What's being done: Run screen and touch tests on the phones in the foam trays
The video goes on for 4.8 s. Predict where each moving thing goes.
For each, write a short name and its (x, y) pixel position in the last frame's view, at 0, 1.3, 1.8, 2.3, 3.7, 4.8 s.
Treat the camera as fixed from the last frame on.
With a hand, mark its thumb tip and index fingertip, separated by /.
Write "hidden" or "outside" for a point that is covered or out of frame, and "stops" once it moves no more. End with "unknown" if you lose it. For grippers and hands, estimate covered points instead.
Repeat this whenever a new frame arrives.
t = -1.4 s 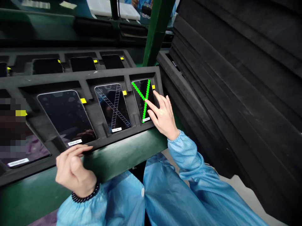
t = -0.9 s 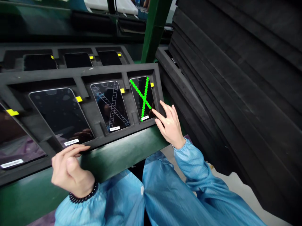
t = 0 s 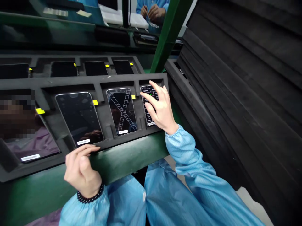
left hand: (84, 158)/(98, 150) (82, 156)/(98, 149) (82, 157)/(98, 149) (82, 157)/(98, 149) (80, 158)/(98, 149) (99, 149)/(108, 143)
right hand: (145, 103)/(141, 94) (125, 126)/(122, 118) (120, 144)/(119, 137) (111, 102)/(107, 93) (138, 136)/(133, 128) (167, 105)/(170, 95)

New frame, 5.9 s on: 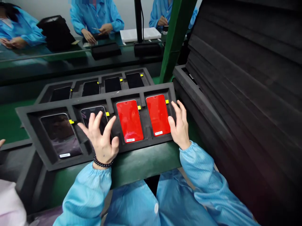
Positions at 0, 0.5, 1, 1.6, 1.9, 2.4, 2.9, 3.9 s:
smartphone: (158, 116) (158, 116) (158, 116) (158, 116) (158, 116) (158, 116) (158, 116) (151, 159)
clear screen film with yellow tab: (158, 116) (158, 116) (158, 116) (158, 116) (158, 116) (158, 116) (158, 116) (151, 159)
left hand: (118, 137)/(115, 116) (126, 156)/(131, 142) (126, 156)/(131, 141) (126, 155)/(131, 140) (126, 156)/(131, 140) (125, 157)/(128, 139) (116, 144)/(118, 127) (143, 150)/(144, 133)
right hand: (170, 116)/(172, 102) (165, 140)/(158, 134) (163, 141)/(158, 133) (163, 141)/(158, 133) (164, 141)/(159, 133) (166, 143)/(162, 128) (172, 128)/(166, 119) (148, 116)/(145, 129)

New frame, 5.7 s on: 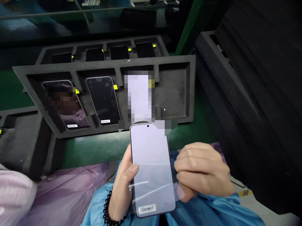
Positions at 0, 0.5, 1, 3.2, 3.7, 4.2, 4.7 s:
smartphone: (152, 168) (161, 166) (158, 162) (162, 170) (160, 133) (175, 97) (174, 95)
clear screen film with yellow tab: hidden (154, 164) (128, 152) (132, 167) (160, 133) (175, 97) (174, 95)

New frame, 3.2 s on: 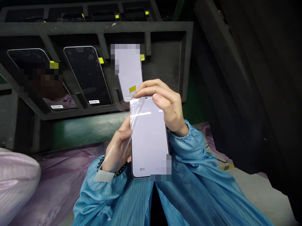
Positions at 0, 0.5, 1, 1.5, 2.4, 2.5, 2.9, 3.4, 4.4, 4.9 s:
smartphone: (149, 136) (150, 108) (168, 73) (167, 70) stops
smartphone: (129, 73) (129, 73) (129, 73) (133, 77) (145, 124) (145, 127) (146, 139) (146, 142) (148, 130) (151, 131)
clear screen film with yellow tab: (118, 133) (150, 108) (168, 73) (167, 70) stops
clear screen film with yellow tab: (129, 73) (129, 73) (129, 73) (133, 77) (146, 124) (145, 126) (144, 141) (144, 151) (107, 120) (101, 122)
right hand: (153, 94)/(135, 99) (202, 79)/(191, 80) (203, 90)/(198, 87) (195, 90)/(189, 90) (159, 94)/(161, 101) (155, 95)/(161, 108) (165, 132)/(165, 136) (172, 149)/(169, 145) (150, 70)/(137, 90) (151, 64)/(136, 89)

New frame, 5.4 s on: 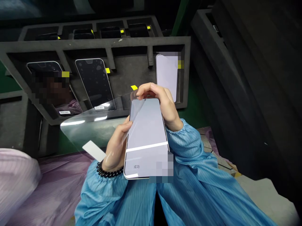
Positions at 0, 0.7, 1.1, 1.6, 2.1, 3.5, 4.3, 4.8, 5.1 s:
smartphone: (147, 137) (142, 130) (135, 105) (125, 73) (134, 83) stops
clear screen film with yellow tab: (101, 127) (144, 142) (132, 148) (125, 73) (134, 83) stops
left hand: (135, 119)/(144, 112) (137, 123)/(138, 112) unknown
right hand: (150, 79)/(138, 96) (150, 168)/(148, 161) outside/(157, 185) (202, 105)/(196, 101) (182, 106)/(175, 99) (167, 111)/(164, 98) (167, 112)/(168, 95) (167, 111)/(169, 95) (167, 111)/(166, 96)

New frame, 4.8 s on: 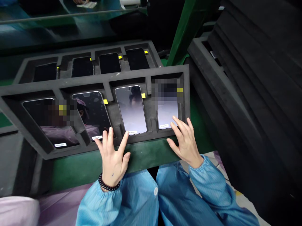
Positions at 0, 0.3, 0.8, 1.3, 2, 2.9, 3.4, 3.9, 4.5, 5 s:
black foam tray: (109, 112) (109, 112) (109, 112) (109, 112) (109, 112) (109, 112) (109, 112) (112, 115) (132, 117) (128, 117)
left hand: (129, 149)/(127, 133) (129, 148)/(128, 133) (128, 146)/(125, 129) (127, 117)/(125, 98) (132, 124)/(141, 112) (135, 125)/(142, 111) (125, 127)/(128, 105) unknown
right hand: (168, 137)/(168, 123) (167, 136)/(166, 123) (172, 134)/(171, 119) (185, 107)/(186, 90) (186, 112)/(175, 105) (184, 111)/(174, 104) (186, 111)/(180, 100) (173, 132)/(192, 111) (148, 127)/(140, 120) (130, 121)/(124, 116)

